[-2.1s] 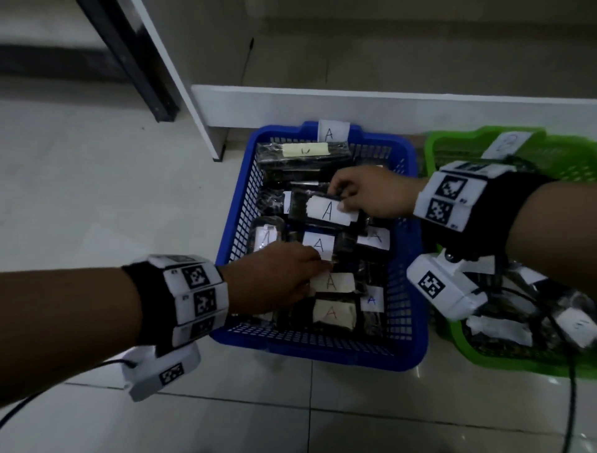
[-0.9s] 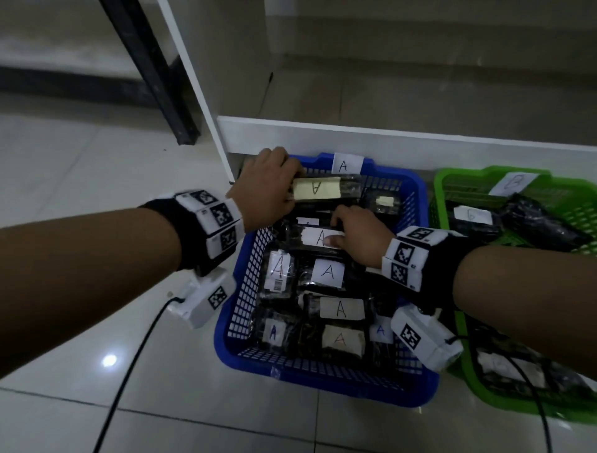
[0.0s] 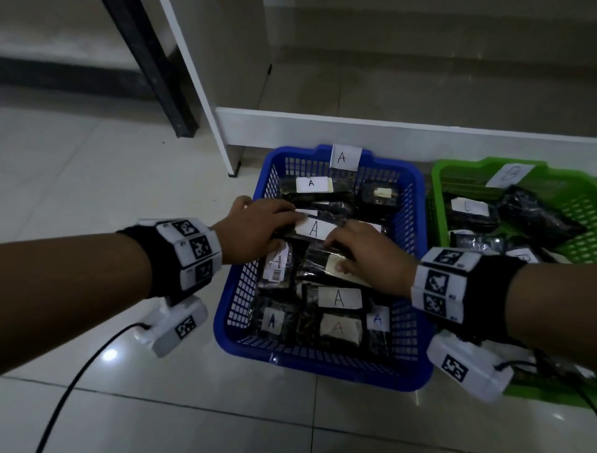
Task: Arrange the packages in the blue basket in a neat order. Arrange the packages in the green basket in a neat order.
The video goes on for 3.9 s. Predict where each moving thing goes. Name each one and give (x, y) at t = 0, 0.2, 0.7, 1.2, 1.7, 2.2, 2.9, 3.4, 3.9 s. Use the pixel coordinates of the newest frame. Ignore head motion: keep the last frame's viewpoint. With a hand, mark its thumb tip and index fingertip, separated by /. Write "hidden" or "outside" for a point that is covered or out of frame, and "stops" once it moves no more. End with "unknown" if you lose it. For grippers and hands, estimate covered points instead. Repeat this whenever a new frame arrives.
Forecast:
long dark package with yellow A label: (336, 266) (332, 272) (335, 273) (353, 280) stops
dark package with wide white A label: (315, 229) (318, 231) (315, 229) (327, 233) (320, 230) (313, 227) stops
black roll package with narrow blue B label: (539, 215) (539, 215) (539, 215) (539, 215) (584, 202) (560, 201) (535, 200) (546, 209) (530, 211)
black package with faint B label: (471, 210) (471, 210) (471, 210) (471, 210) (471, 210) (473, 212) (474, 211) (480, 209) (485, 209)
left hand: (287, 239)/(305, 212) (292, 233)/(309, 223) (272, 318)/(296, 294) (310, 242)/(334, 217) (454, 193)/(446, 179) (464, 219)/(452, 203) (477, 237)/(444, 212) (474, 231)/(461, 213) (474, 234)/(462, 213)
right hand: (335, 268)/(323, 245) (332, 271)/(323, 256) (355, 270)/(338, 257) (388, 220)/(378, 210) (585, 213)/(590, 207) (522, 190)/(512, 181) (549, 216)/(538, 188) (554, 224)/(542, 190) (558, 237)/(549, 214)

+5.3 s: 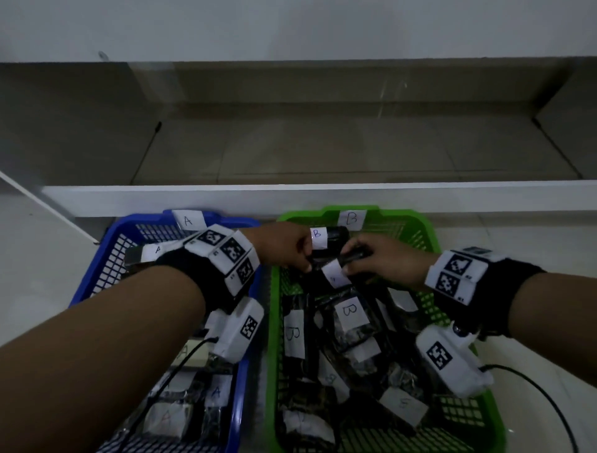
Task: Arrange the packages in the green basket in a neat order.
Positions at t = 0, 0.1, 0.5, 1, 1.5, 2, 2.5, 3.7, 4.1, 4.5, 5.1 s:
black package with faint B label: (336, 273) (337, 274) (358, 270) (328, 282) (306, 312) (306, 312) (306, 312) hidden hidden hidden hidden
dark package with large white B label: (295, 333) (295, 333) (295, 333) (295, 333) (307, 300) (310, 276) (323, 278) (327, 285) stops
small shiny package with white B label: (351, 315) (351, 315) (351, 315) (351, 315) (354, 317) (355, 313) (353, 310) (388, 270) (380, 261) (377, 262) (385, 264)
left hand: (311, 270)/(308, 255) (316, 267)/(305, 263) (351, 303)/(339, 297) (326, 321)/(323, 304) (311, 274)/(318, 264) (303, 247)/(308, 239) (310, 262)/(302, 254) (334, 309)/(360, 297) (336, 317)/(351, 311) (308, 276)/(289, 268) (297, 276)/(274, 278)
right hand: (342, 271)/(340, 258) (346, 276)/(343, 261) (375, 266)/(364, 253) (346, 270)/(347, 262) (346, 298)/(356, 298) (356, 297)/(353, 300) (340, 296)/(358, 304) (396, 258)/(382, 250) (390, 247)/(367, 249) (380, 250)/(363, 247) (391, 250)/(369, 251)

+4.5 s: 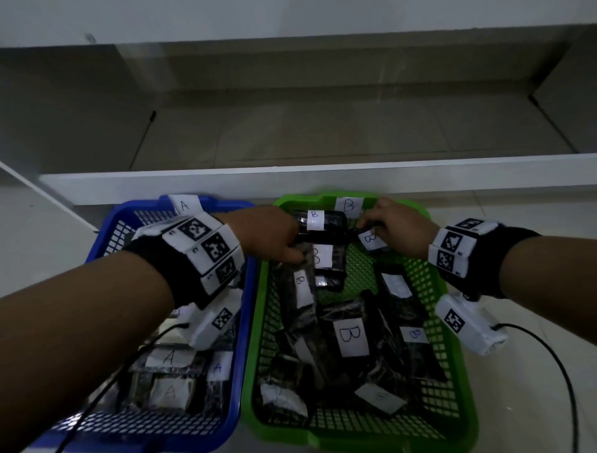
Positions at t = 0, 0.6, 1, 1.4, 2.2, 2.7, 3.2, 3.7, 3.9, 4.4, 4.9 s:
small shiny package with white B label: (371, 240) (379, 242) (368, 247) (375, 241) (375, 241) (372, 246) (360, 247) stops
long dark package with white B label: (351, 337) (351, 337) (351, 337) (360, 344) (367, 346) stops
flat black package with white label: (396, 286) (396, 286) (396, 286) (396, 286) (396, 286) (396, 286) (396, 292) (397, 246) (398, 246) (397, 253) (388, 263)
slim dark package with small B label: (300, 288) (310, 283) (310, 285) (308, 277) (317, 305) (321, 296) stops
left hand: (304, 255)/(285, 247) (293, 255)/(271, 258) (305, 294)/(323, 255) (299, 286)/(307, 252) (304, 290)/(324, 280) (304, 282)/(334, 270) (316, 297)/(349, 278) (315, 297)/(348, 277) (315, 298)/(346, 276) (315, 299)/(346, 275) (377, 314)/(412, 297)
right hand: (375, 230)/(358, 227) (385, 229)/(364, 231) (366, 244)/(361, 240) (352, 329)/(345, 311) (366, 283)/(360, 288) (379, 251)/(375, 238) (382, 292)/(374, 259) (401, 221)/(419, 221) (403, 237)/(414, 231) (406, 243)/(406, 246) (396, 251)/(397, 244)

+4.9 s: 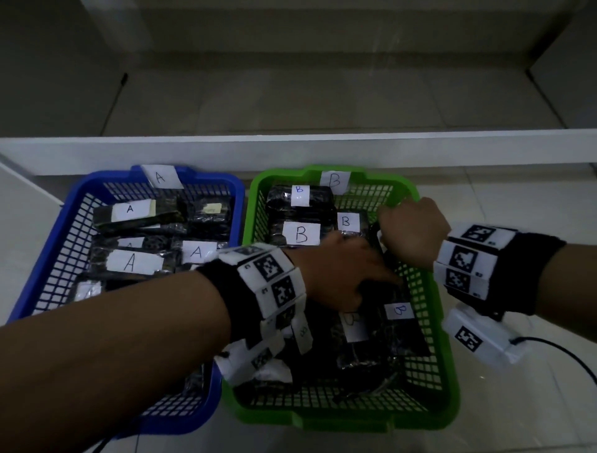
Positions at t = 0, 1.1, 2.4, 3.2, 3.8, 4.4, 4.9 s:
shiny dark package with blue B label: (398, 312) (398, 312) (398, 312) (398, 312) (398, 312) (407, 322) (405, 315)
long black package with white label: hidden (363, 310) (375, 228) (404, 207) (398, 213) (387, 230) (388, 225)
left hand: (365, 292)/(402, 275) (348, 301)/(368, 288) (358, 242)/(367, 223) (380, 255)/(370, 231) (379, 292)/(374, 276) (385, 339)/(411, 299) (378, 292)/(394, 274)
right hand: (386, 228)/(388, 222) (399, 260)/(399, 238) (376, 191)/(381, 215) (390, 189)/(388, 171) (398, 218)/(406, 196) (408, 242)/(403, 237) (418, 272)/(421, 257)

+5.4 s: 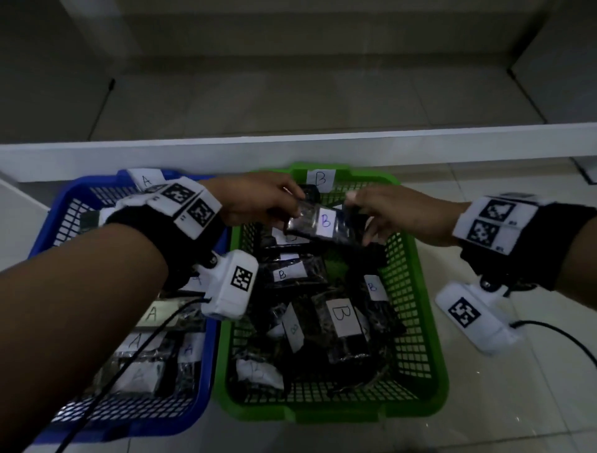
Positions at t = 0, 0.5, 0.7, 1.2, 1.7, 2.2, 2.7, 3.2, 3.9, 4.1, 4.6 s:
long dark package with white B label: (343, 318) (343, 318) (343, 318) (343, 318) (343, 318) (343, 318) (343, 318) (364, 296) (333, 339) stops
flat black package with white label: (375, 288) (375, 288) (362, 288) (360, 291) (361, 204) (369, 214) stops
shiny dark package with blue B label: (325, 222) (292, 269) (290, 265) (293, 266) (292, 267) (292, 267) (292, 267) (296, 267) (302, 267) (304, 267) (295, 267)
dark package with green-lettered B label: (293, 327) (293, 327) (293, 327) (293, 327) (293, 327) (293, 327) (293, 327) (293, 327) (343, 271) (349, 234) (338, 246)
long black package with white label: (361, 225) (353, 230) (353, 230) (353, 230) (353, 230) (346, 249) (339, 268) hidden hidden hidden hidden
left hand: (297, 214)/(306, 204) (279, 278)/(312, 246) (281, 269)/(311, 244) (282, 276)/(312, 245) (282, 278)/(306, 250) (283, 276)/(305, 252) (281, 276)/(303, 254) (294, 298)/(323, 255) (337, 254)/(321, 223) (300, 276)/(305, 250) (291, 284)/(301, 250)
right hand: (347, 200)/(342, 211) (342, 255)/(350, 253) (355, 299)/(358, 265) (360, 303)/(352, 267) (371, 215)/(379, 201) (337, 263)/(342, 254) (346, 275)/(340, 262) (356, 296)/(338, 272) (338, 262)/(317, 230) (353, 221)/(349, 218) (343, 242)/(349, 234)

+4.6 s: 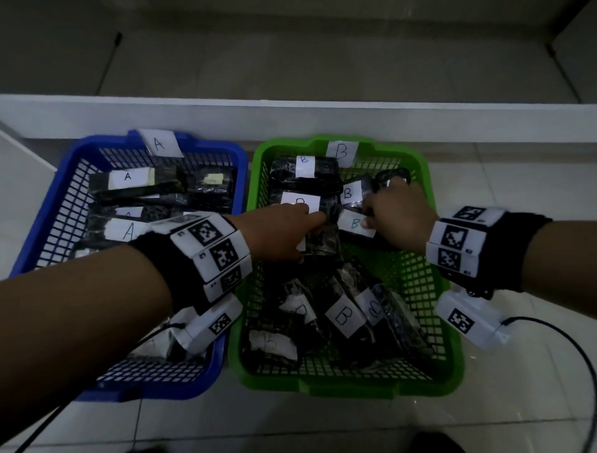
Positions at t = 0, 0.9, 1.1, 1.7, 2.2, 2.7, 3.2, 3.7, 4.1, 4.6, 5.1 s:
long dark package with white B label: (345, 316) (345, 316) (345, 316) (345, 316) (362, 282) (365, 268) (366, 265) (365, 270) (364, 268) (355, 267) (335, 277)
shiny dark package with blue B label: (312, 242) (306, 239) (310, 239) (310, 240) (303, 252) (303, 252) (303, 252) (303, 252) (303, 252) hidden hidden
dark package with crumpled white label: (273, 345) (273, 345) (273, 345) (273, 345) (273, 345) (273, 345) (273, 345) (273, 345) (289, 346) (282, 286) (266, 284)
dark package with bold B label: (298, 307) (298, 307) (298, 307) (298, 307) (301, 307) (305, 294) (284, 252) (322, 301) (321, 304) (305, 219) (297, 221)
left hand: (306, 260)/(317, 226) (305, 281)/(323, 264) (307, 276)/(328, 260) (314, 259)/(331, 244) (293, 298)/(316, 289) (293, 285)/(304, 263) (302, 231)/(312, 215) (318, 327)/(320, 291) (308, 338)/(322, 291) (292, 259)/(302, 242) (283, 259)/(302, 238)
right hand: (361, 219)/(367, 212) (344, 293)/(355, 268) (349, 289)/(360, 263) (396, 254)/(389, 236) (364, 255)/(375, 247) (377, 242)/(382, 234) (386, 235)/(383, 231) (386, 251)/(382, 240) (387, 249)/(381, 237) (382, 251)/(375, 240) (325, 286)/(341, 257)

